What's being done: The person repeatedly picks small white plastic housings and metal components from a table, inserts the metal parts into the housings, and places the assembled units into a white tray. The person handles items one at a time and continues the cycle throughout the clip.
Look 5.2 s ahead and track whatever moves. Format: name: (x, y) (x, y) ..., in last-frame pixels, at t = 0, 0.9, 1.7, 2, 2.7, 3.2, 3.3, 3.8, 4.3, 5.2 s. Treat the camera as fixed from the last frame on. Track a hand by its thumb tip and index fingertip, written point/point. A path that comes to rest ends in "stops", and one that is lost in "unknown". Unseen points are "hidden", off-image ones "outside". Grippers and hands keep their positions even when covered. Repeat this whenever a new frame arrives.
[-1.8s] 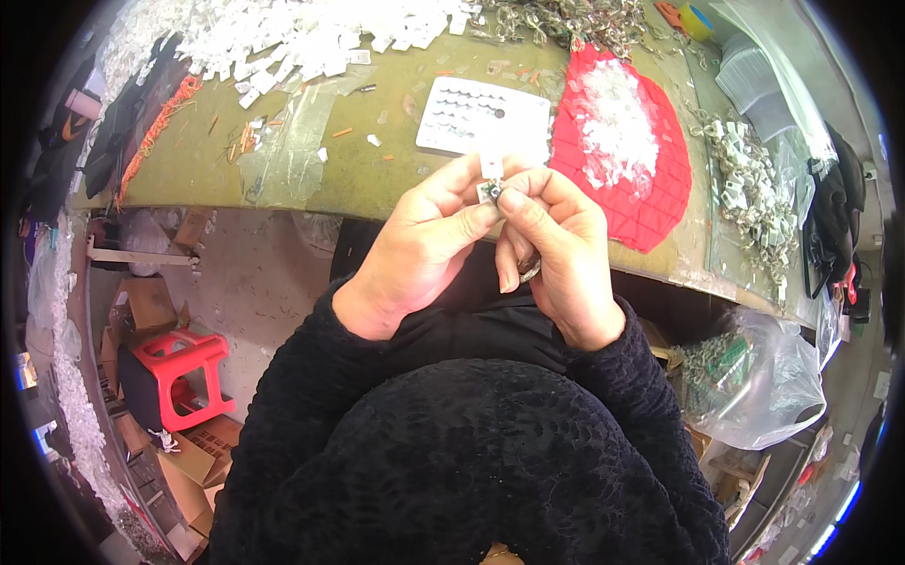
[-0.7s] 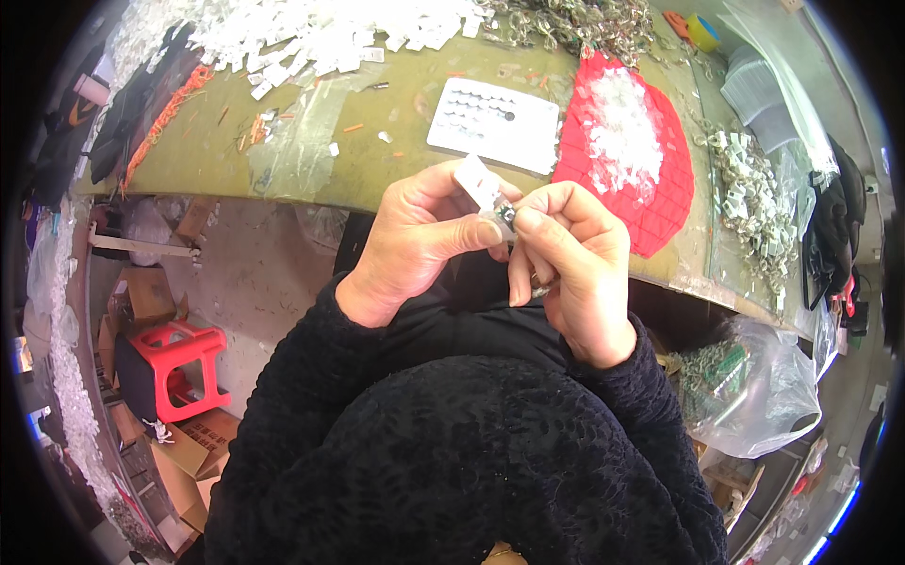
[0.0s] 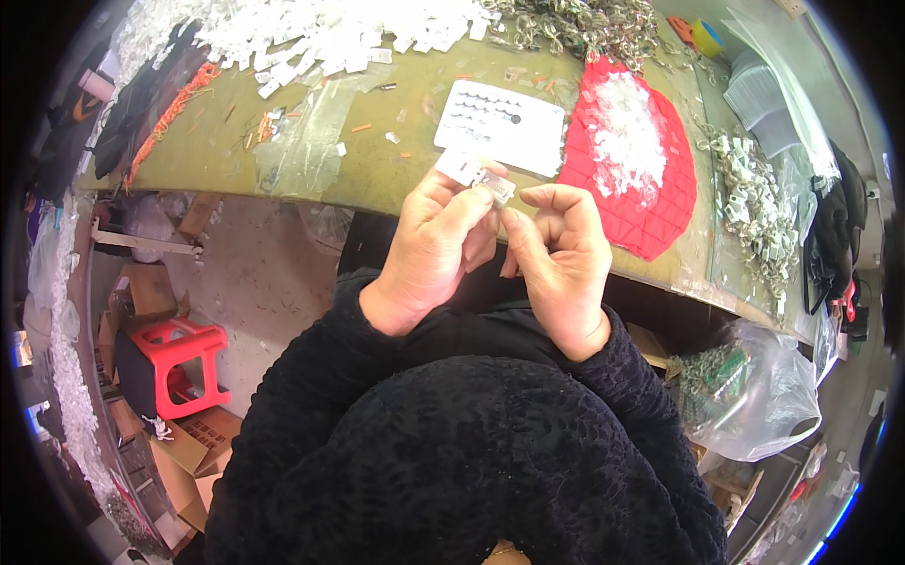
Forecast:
white plastic hinged housing: (477, 178) (466, 186) (437, 131) (442, 130) (445, 143) (449, 156) (453, 161) (433, 128) (436, 129) (452, 150)
small green circuit board: (493, 185) (480, 195) (449, 144) (455, 142) hidden hidden hidden hidden hidden hidden
metal keychain clasp: hidden hidden (466, 185) (479, 167) (467, 182) (467, 188) (465, 199) (458, 181) (458, 180) hidden
small silver button battery: hidden hidden (520, 108) (521, 107) (441, 128) (446, 146) (451, 152) (437, 139) (440, 139) hidden
small silver button battery: hidden hidden hidden hidden hidden hidden hidden (492, 141) (499, 141) (451, 136)
left hand: (480, 192)/(499, 173) (459, 191)/(486, 181) (430, 138)/(459, 124) (434, 136)/(461, 122) (436, 134)/(459, 131) (440, 143)/(462, 145) (441, 149)/(464, 150) (414, 130)/(445, 125) (419, 129)/(451, 128) (438, 145)/(460, 144)
right hand: (503, 222)/(515, 204) (502, 222)/(500, 221) (541, 101)/(538, 89) (534, 115)/(533, 104) (474, 148)/(455, 124) (459, 154)/(469, 145) (457, 153)/(473, 148) (508, 130)/(508, 116) (512, 144)/(517, 135) (468, 144)/(471, 130)

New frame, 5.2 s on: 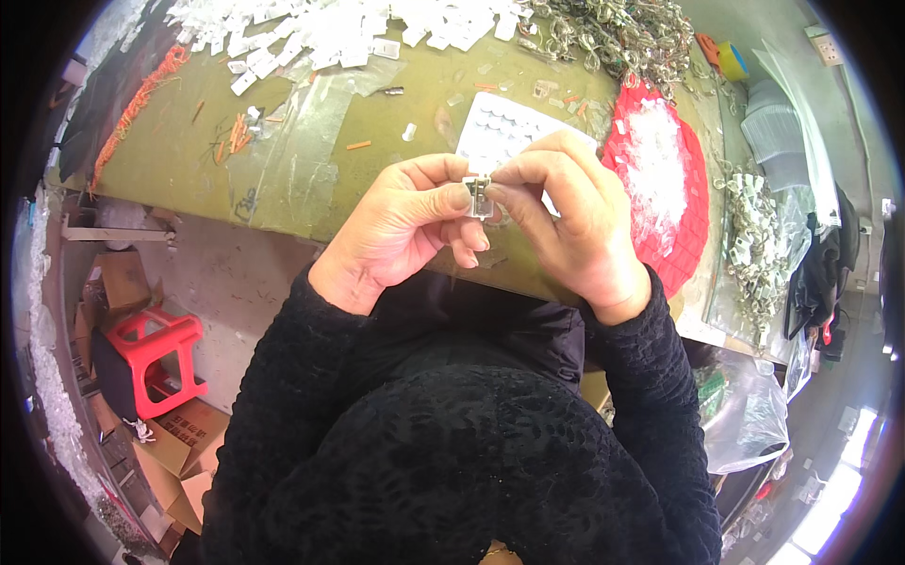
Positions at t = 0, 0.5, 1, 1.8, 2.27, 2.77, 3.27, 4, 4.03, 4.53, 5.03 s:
white plastic hinged housing: (478, 196) (460, 187) (473, 198) (542, 291) (541, 284) (547, 281) (548, 300) (542, 295) (542, 296) (545, 307) (553, 324)
metal keychain clasp: hidden hidden hidden (529, 321) (538, 320) (541, 325) (554, 325) (542, 325) (542, 325) (554, 333) (554, 341)
small silver button battery: (482, 184) (460, 177) (473, 197) hidden hidden hidden hidden hidden hidden hidden hidden
small clear plastic cover: hidden hidden hidden hidden hidden hidden (643, 239) (609, 264) (603, 263) (550, 301) (558, 319)
left hand: (461, 188)/(485, 183) (449, 171)/(476, 169) (460, 191)/(485, 183) (528, 280)/(537, 276) (537, 299)/(547, 266) (533, 280)/(555, 263) (540, 288)/(559, 283) (534, 278)/(556, 281) (534, 277)/(556, 280) (535, 279)/(551, 298) (547, 300)/(556, 310)
right hand: (499, 193)/(508, 179) (475, 205)/(475, 172) (532, 179)/(520, 131) (551, 330)/(555, 304) (550, 323)/(562, 294) (553, 321)/(567, 295) (645, 249)/(656, 258) (612, 266)/(598, 269) (610, 267)/(595, 267) (574, 317)/(563, 269) (574, 325)/(556, 286)

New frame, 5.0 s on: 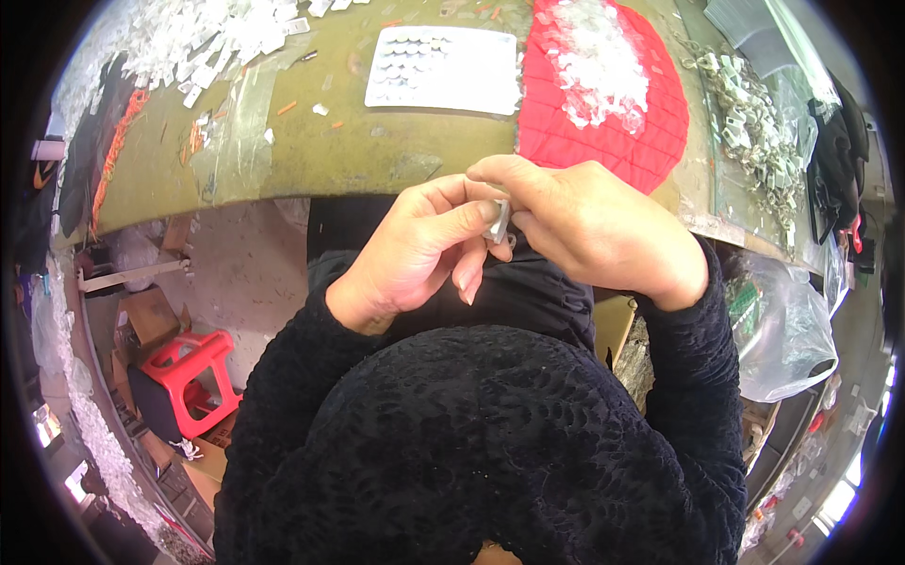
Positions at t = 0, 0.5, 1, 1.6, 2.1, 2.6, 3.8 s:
metal keychain clasp: hidden hidden hidden outside outside (517, 148) (470, 196)
small green circuit board: hidden hidden hidden hidden hidden (552, 91) (475, 186)
left hand: (485, 194)/(505, 208) (482, 192)/(500, 201) (499, 197)/(507, 208) outside outside (480, 145)/(502, 129) (466, 182)/(465, 185)
right hand: (525, 217)/(485, 174) (513, 219)/(492, 177) (522, 225)/(529, 215) (778, 101)/(806, 93) (670, 102)/(665, 78) (532, 106)/(518, 73) (495, 205)/(479, 189)

